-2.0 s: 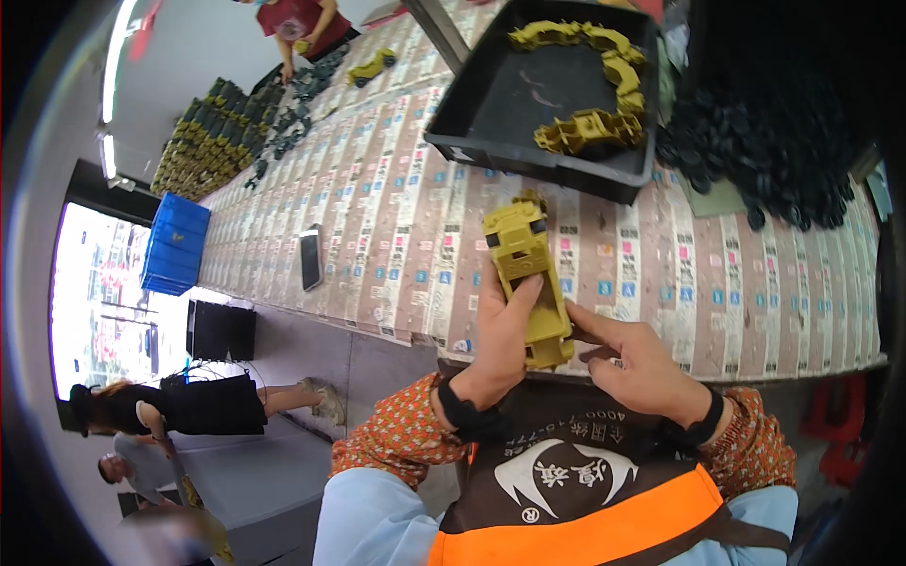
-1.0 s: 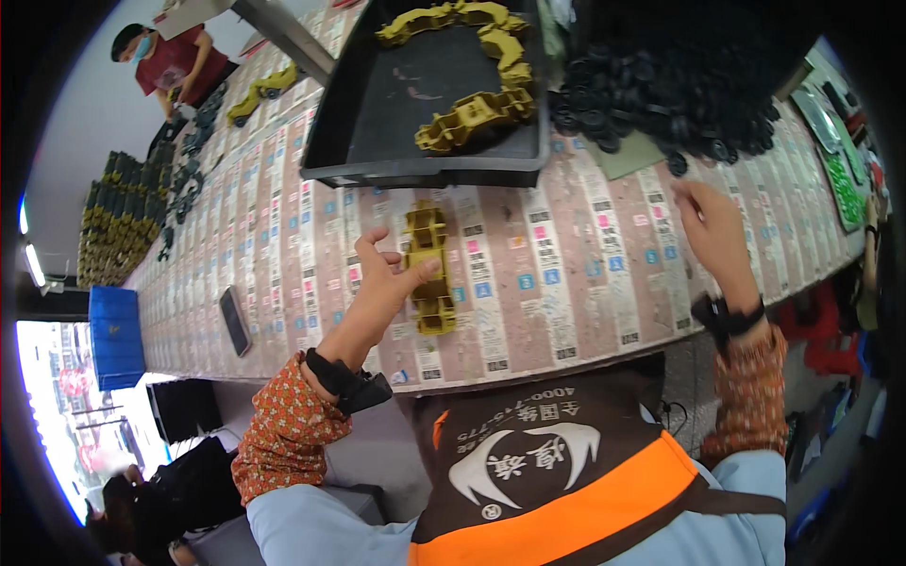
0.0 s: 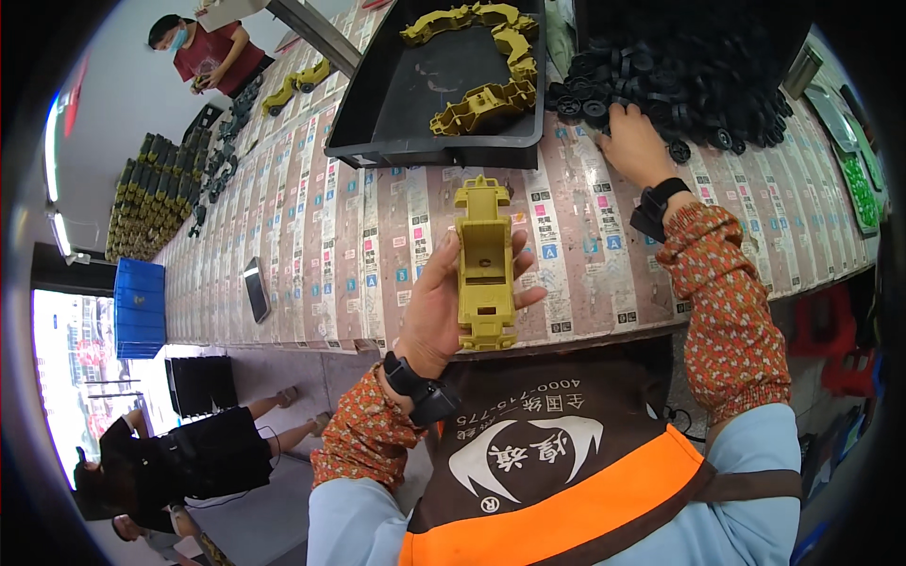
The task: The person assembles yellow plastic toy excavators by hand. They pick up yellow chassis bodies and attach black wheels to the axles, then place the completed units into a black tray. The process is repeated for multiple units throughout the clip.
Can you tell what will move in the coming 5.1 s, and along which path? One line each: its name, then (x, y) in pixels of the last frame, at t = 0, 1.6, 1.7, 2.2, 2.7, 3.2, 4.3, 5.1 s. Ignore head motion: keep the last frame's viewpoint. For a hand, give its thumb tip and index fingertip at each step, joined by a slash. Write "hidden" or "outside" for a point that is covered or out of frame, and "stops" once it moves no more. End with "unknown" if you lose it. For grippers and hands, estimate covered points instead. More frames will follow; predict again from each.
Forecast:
yellow toy chassis: (484, 265) (553, 291) (536, 279) (507, 259) (489, 258) (487, 255) (490, 213) (506, 264)
black toy wheel: (606, 125) (578, 263) (567, 254) (510, 208) (478, 202) (478, 201) hidden hidden
black toy wheel: (678, 150) (678, 150) (678, 150) (674, 165) (557, 268) (539, 291) (430, 211) hidden
black toy wheel: hidden hidden hidden hidden hidden hidden (599, 108) (535, 221)
left hand: (448, 234)/(503, 222) (553, 284)/(544, 247) (535, 268)/(533, 240) (497, 239)/(512, 227) (483, 235)/(489, 222) (489, 239)/(480, 223) (468, 216)/(489, 195) (470, 229)/(523, 239)
right hand: (608, 135)/(617, 116) (590, 272)/(577, 223) (636, 200)/(633, 168) (669, 173)/(670, 153) (562, 283)/(552, 253) (557, 325)/(541, 272) (608, 121)/(609, 108) (548, 229)/(530, 197)

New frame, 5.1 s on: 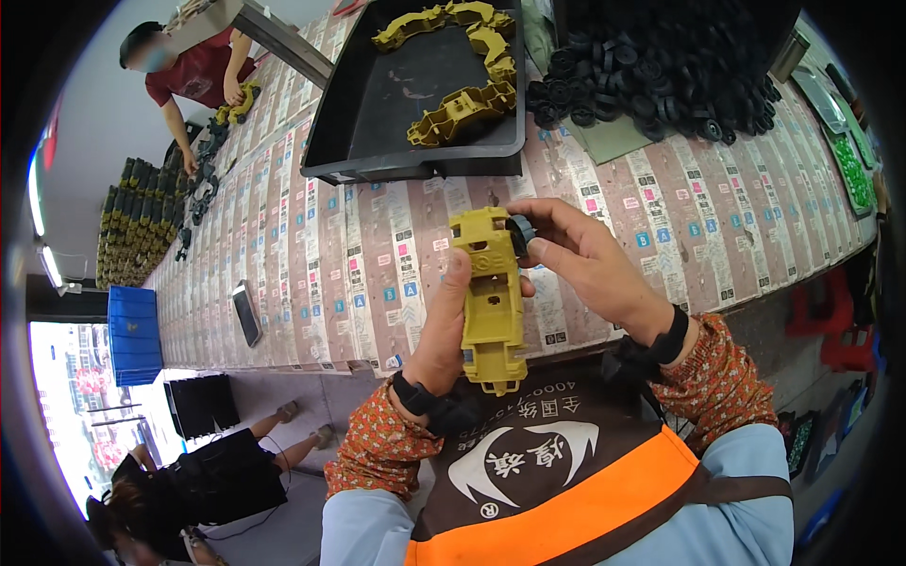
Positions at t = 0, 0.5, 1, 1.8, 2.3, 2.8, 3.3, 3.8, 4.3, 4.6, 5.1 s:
yellow toy chassis: (490, 297) (495, 304) (508, 308) (447, 283) (438, 261) (437, 267) (347, 254) (275, 125) (259, 105) stops
yellow toy chassis: (408, 27) (408, 27) (408, 27) (408, 27) (408, 27) (408, 27) (408, 27) (408, 27) (408, 27) (414, 35) (336, 65)
yellow toy chassis: (477, 14) (477, 14) (477, 14) (477, 14) (477, 14) (477, 14) (477, 14) (477, 14) (477, 14) (477, 14) (444, 28)
black toy wheel: (520, 235) (523, 241) (533, 258) (443, 216) (427, 195) (414, 208) hidden hidden hidden hidden hidden
black toy wheel: hidden hidden hidden (538, 93) (499, 276) (495, 299) hidden hidden hidden hidden hidden
left hand: (452, 251)/(509, 253) (460, 258)/(518, 260) (493, 280)/(503, 247) (429, 254)/(452, 238) (408, 236)/(443, 224) (419, 254)/(417, 229) (313, 234)/(334, 227) (250, 129)/(245, 131) (414, 48)/(404, 8) (400, 52)/(388, 39) (327, 85)/(324, 74)
right hand: (533, 243)/(513, 210) (533, 248)/(517, 220) (540, 272)/(523, 232) (553, 119)/(543, 101) (504, 288)/(491, 264) (520, 337)/(490, 275) (533, 265)/(506, 236) (620, 261)/(601, 245) (646, 270)/(629, 251) (664, 228)/(648, 204) (458, 55)/(449, 4)

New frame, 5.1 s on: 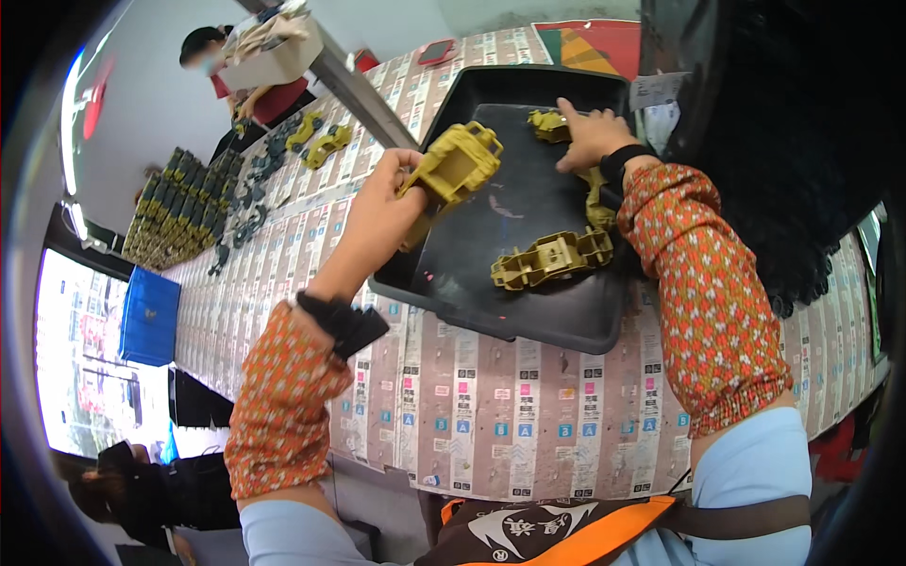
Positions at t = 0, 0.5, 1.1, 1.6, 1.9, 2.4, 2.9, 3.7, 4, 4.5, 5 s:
yellow toy chassis: (446, 177) (508, 426) (482, 419) stops
yellow toy chassis: (555, 127) (571, 136) (601, 127) (543, 132) (583, 536) (606, 452) stops
yellow toy chassis: (597, 198) (597, 198) (544, 200) (481, 158) (520, 419) (587, 394) stops
yellow toy chassis: (552, 259) (552, 259) (554, 271) (479, 222) (387, 374) (512, 440) (484, 464) (538, 487) (543, 488) (552, 479) (521, 470)
black toy wheel: hidden hidden hidden hidden hidden hidden (661, 268) (576, 432) (585, 429) (582, 449) (543, 410)
left hand: (428, 191)/(424, 169) (491, 431)/(494, 404) (532, 297)/(551, 251) (463, 257)/(447, 220) (347, 407)/(387, 373) (499, 473)/(497, 426) (476, 456)/(511, 425) (544, 477)/(544, 440) (550, 481)/(549, 445) (563, 481)/(556, 436) (525, 459)/(525, 424)
right hand: (566, 168)/(565, 99) (582, 162)/(583, 120) (581, 207)/(581, 157) (579, 179)/(564, 140) (623, 510)/(596, 485) (630, 388)/(627, 368) (676, 289)/(668, 265) (576, 442)/(571, 422) (580, 441)/(576, 419) (586, 482)/(587, 437) (671, 270)/(675, 243)

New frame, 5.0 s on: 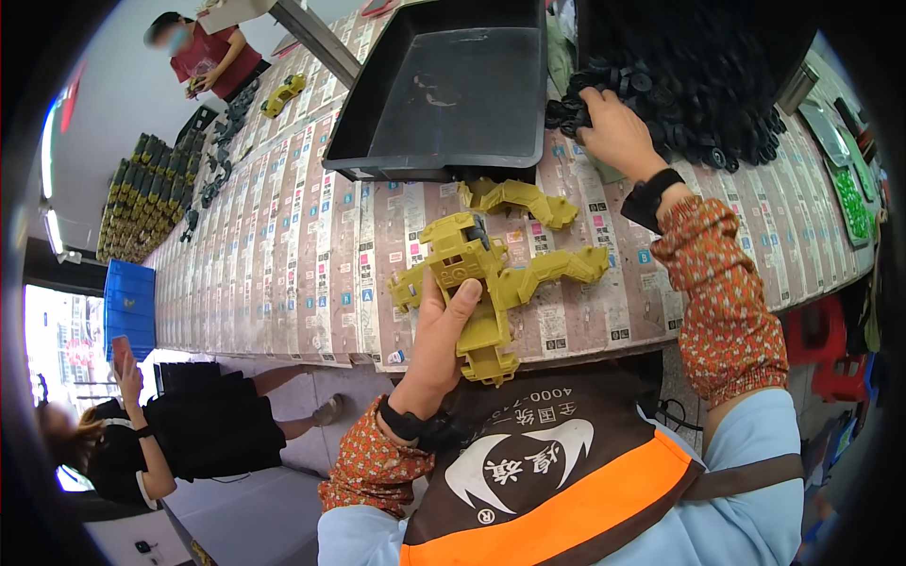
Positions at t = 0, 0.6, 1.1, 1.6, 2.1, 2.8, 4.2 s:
yellow toy chassis: (470, 297) (457, 272) (460, 275) (458, 279) (472, 284) (517, 269) (481, 291)
black toy wheel: (478, 231) (446, 208) (453, 212) (452, 216) (486, 243) hidden hidden
black toy wheel: (580, 113) (526, 295) (520, 305) (519, 304) (525, 317) hidden hidden
left hand: (469, 279)/(468, 259) (452, 252)/(468, 244) (470, 265)/(457, 241) (471, 272)/(452, 245) (488, 286)/(450, 252) (521, 294)/(501, 249) (485, 295)/(486, 255)
right hand: (589, 124)/(588, 101) (544, 315)/(521, 271) (533, 324)/(517, 280) (531, 307)/(518, 287) (539, 335)/(524, 305) (573, 277)/(562, 227) (609, 188)/(594, 168)

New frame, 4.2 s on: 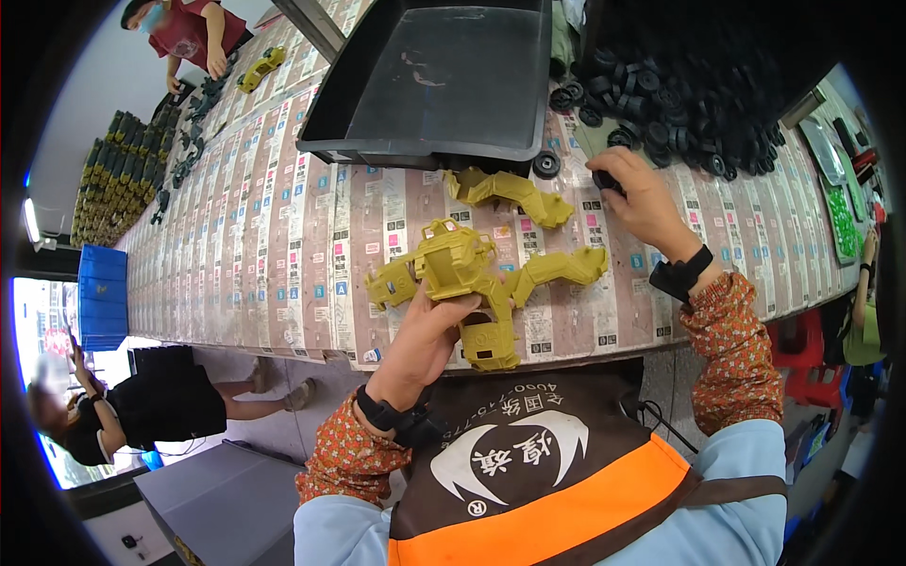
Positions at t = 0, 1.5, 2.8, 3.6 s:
yellow toy chassis: (467, 290) (495, 319) (487, 305) (459, 288)
black toy wheel: (606, 178) (534, 274) (512, 250) (463, 229)
black toy wheel: hidden (658, 236) (657, 236) (537, 320)
left hand: (472, 297)/(473, 250) (514, 315)/(479, 256) (497, 283)/(487, 252) (457, 265)/(452, 244)
right hand: (607, 186)/(594, 164) (544, 289)/(533, 248) (652, 229)/(657, 212) (529, 316)/(509, 291)

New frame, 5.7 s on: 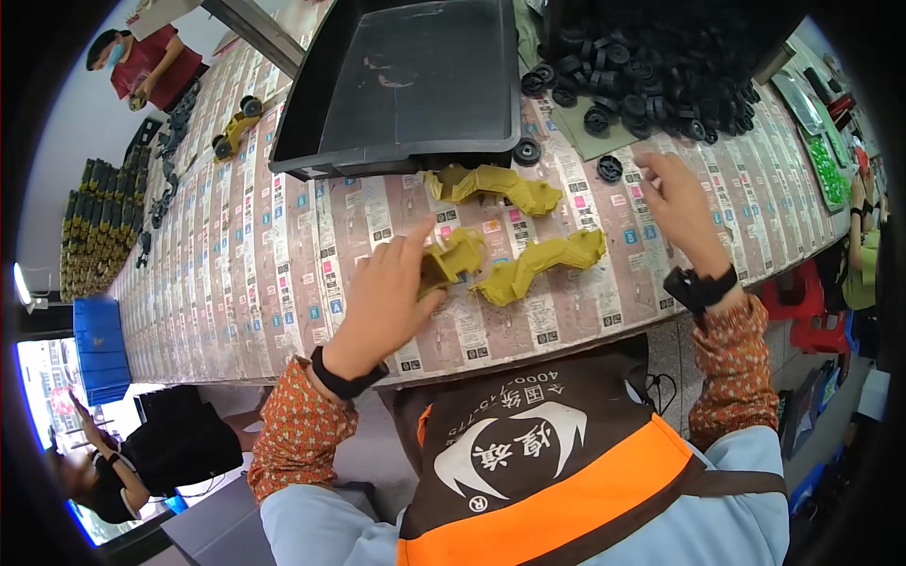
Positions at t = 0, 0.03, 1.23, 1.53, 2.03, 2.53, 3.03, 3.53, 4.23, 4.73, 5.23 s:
yellow toy chassis: (446, 262) (442, 257) (501, 334) (515, 307) (526, 319) (540, 322) (463, 298) (482, 283) (486, 291) (490, 296) (567, 339)
black toy wheel: (609, 168) (609, 168) (570, 237) (553, 238) (547, 251) (556, 273) (444, 213) (457, 196) (461, 209) hidden hidden
black toy wheel: (527, 151) (527, 151) (527, 151) (527, 151) (527, 151) (527, 151) (524, 146) (530, 293) (533, 299) hidden hidden
left hand: (438, 294)/(434, 225) (438, 291)/(430, 222) (520, 319)/(477, 260) (514, 286)/(487, 235) (529, 294)/(504, 248) (543, 307)/(517, 258) (436, 248)/(446, 228) (462, 238)/(446, 211) (469, 259)/(447, 225) (492, 273)/(425, 230) (523, 325)/(515, 234)
right hand: (647, 188)/(642, 166) (641, 183)/(637, 158) (570, 250)/(557, 221) (553, 251)/(540, 228) (540, 262)/(525, 229) (565, 318)/(546, 243) (529, 155)/(515, 129) (546, 311)/(523, 267) (548, 322)/(526, 276) (555, 350)/(519, 280) (601, 286)/(580, 249)

